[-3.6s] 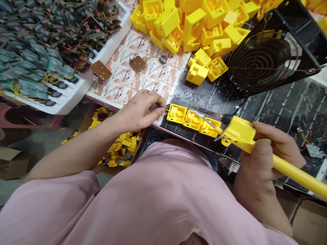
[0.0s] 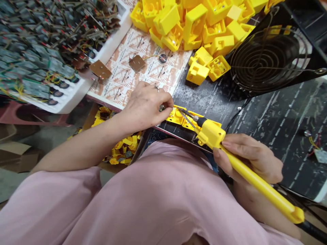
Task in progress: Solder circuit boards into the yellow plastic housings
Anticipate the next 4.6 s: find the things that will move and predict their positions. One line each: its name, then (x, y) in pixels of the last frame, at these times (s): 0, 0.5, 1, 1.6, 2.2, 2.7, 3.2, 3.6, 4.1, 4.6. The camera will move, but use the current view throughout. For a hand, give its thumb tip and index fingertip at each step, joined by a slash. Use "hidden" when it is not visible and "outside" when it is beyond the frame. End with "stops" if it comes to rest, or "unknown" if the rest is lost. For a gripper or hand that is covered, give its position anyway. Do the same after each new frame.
yellow soldering gun: (221, 146) (212, 147) (220, 148) (230, 145) (240, 143) (243, 146) (253, 162) (236, 158) (246, 160) (249, 165)
small wired circuit board: (137, 63) (137, 63) (137, 63) (137, 63) (133, 66) (130, 68) hidden hidden hidden hidden
left hand: (168, 105)/(168, 108) (168, 107)/(167, 108) (168, 107)/(167, 108) (167, 107)/(165, 108) (156, 68)/(159, 69) (149, 67)/(147, 73) (182, 111)/(178, 114) (182, 112)/(178, 113) (181, 112)/(178, 114) (183, 115)/(178, 118)
right hand: (208, 146)/(214, 144) (196, 146)/(204, 152) (207, 149)/(213, 155) unknown

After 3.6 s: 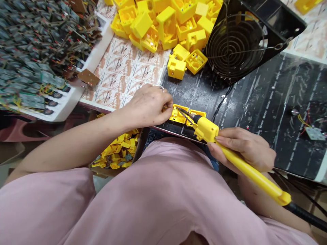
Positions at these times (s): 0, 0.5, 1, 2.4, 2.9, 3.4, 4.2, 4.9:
yellow soldering gun: (218, 142) (227, 142) (228, 145) hidden (215, 114) (213, 114) (214, 114) (212, 112)
small wired circuit board: (88, 78) (88, 78) (88, 78) (88, 78) (75, 66) hidden hidden (137, 87)
left hand: (167, 107)/(166, 109) (167, 107)/(166, 110) (168, 109)/(166, 113) (173, 114)/(172, 113) (78, 71)/(85, 68) unknown
right hand: (204, 140)/(214, 147) (215, 139)/(222, 146) (217, 144)/(222, 141) unknown

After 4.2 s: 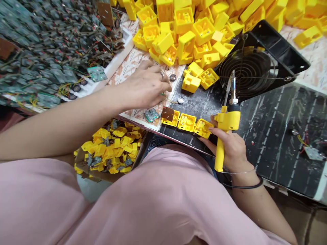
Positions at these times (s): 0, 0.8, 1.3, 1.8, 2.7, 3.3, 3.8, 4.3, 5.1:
yellow soldering gun: (224, 128) (224, 127) hidden hidden (232, 163) (240, 166) (242, 166) (238, 163) (233, 159)
left hand: (164, 95)/(164, 97) (164, 91)/(167, 89) (181, 108)/(177, 114) (183, 116)/(180, 120) (182, 117)/(180, 120) (183, 118)/(180, 123) (184, 118)/(179, 123) (184, 119)/(180, 123) (187, 114)/(186, 118)

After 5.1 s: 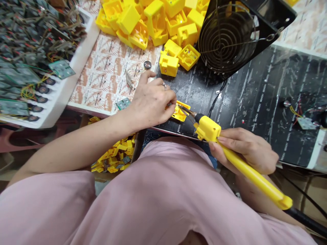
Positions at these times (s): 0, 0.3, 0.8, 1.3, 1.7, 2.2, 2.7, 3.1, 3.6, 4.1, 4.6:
yellow soldering gun: (219, 141) (230, 142) (235, 126) (241, 106) (200, 80) (182, 73) (232, 101) (252, 102) (233, 107) (219, 113) (207, 116)
yellow plastic housing: (169, 65) (169, 65) (168, 67) (171, 88) (171, 88) (171, 88) (171, 92) stops
small wired circuit board: (129, 80) (129, 80) (129, 80) (129, 80) (132, 83) (136, 87) (148, 93) (149, 93) (149, 94) hidden hidden
left hand: (171, 101)/(172, 106) (171, 100)/(170, 106) (171, 78)/(172, 68) (138, 48)/(142, 54) (136, 70)/(134, 67) (136, 73)/(146, 74) (153, 81)/(158, 83) (145, 76)/(149, 81) (157, 84)/(158, 87) (156, 92)/(158, 94) (157, 91)/(158, 94)
right hand: (204, 140)/(215, 148) (212, 140)/(223, 147) unknown

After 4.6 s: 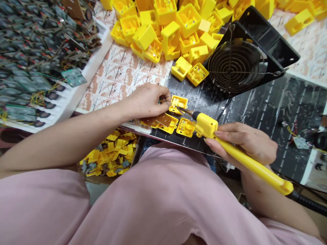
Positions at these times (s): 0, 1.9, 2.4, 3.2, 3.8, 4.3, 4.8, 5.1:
yellow soldering gun: (216, 136) hidden (221, 131) (223, 131) (248, 135) (240, 140) (228, 143) (270, 155)
left hand: (166, 103)/(166, 105) (171, 95)/(172, 98) (171, 97)/(171, 101) (171, 99)/(170, 101) (164, 127)/(180, 98) unknown

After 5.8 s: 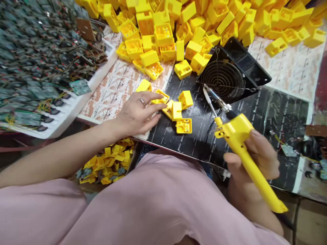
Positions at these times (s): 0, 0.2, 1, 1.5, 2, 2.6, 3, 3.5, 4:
yellow soldering gun: (223, 134) (216, 128) (209, 129) (204, 130) (201, 91) (203, 102) (202, 105) (210, 119) (212, 127)
yellow plastic housing: (144, 87) (142, 89) (142, 89) (142, 89) (142, 89) (139, 94) (136, 97) (134, 101) (157, 105)
yellow plastic housing: (160, 97) (161, 97) (161, 97) (161, 97) (160, 99) (158, 101) (152, 114) (148, 129) (148, 129)
yellow plastic housing: hidden hidden (172, 110) (172, 110) (175, 113) (169, 118) stops
yellow plastic housing: (185, 99) (185, 99) (185, 99) (185, 99) (191, 101) (182, 121) (179, 123) stops
yellow plastic housing: (184, 126) (184, 126) (184, 126) (188, 134) (183, 139) stops
yellow plastic housing: (173, 110) (186, 115) (160, 127) (168, 137) stops
left hand: (160, 117)/(168, 110) (176, 124)/(184, 110) (161, 135)/(159, 116) (166, 134)/(172, 123) (175, 103)/(182, 99) (166, 107)/(167, 94) (158, 112)/(160, 103) (138, 107)/(140, 91) (155, 103)/(155, 96)

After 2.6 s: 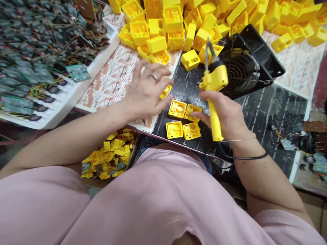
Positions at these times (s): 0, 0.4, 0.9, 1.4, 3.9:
yellow soldering gun: (213, 94) (213, 97) (219, 111) (221, 120) (266, 126)
green circuit board: (79, 73) (79, 73) (79, 73) (79, 73) (133, 102)
yellow plastic housing: (144, 83) (141, 87) (138, 91) (162, 98) (169, 103)
yellow plastic housing: (165, 91) (159, 105) (158, 119) stops
left hand: (173, 99)/(173, 86) (163, 104)/(164, 95) (143, 98)/(144, 81) (161, 94)/(159, 88) (138, 92)/(139, 93)
right hand: (191, 110)/(196, 96) (192, 111)/(196, 99) (200, 122)/(202, 113) (202, 128)/(203, 119) (238, 132)/(259, 110)

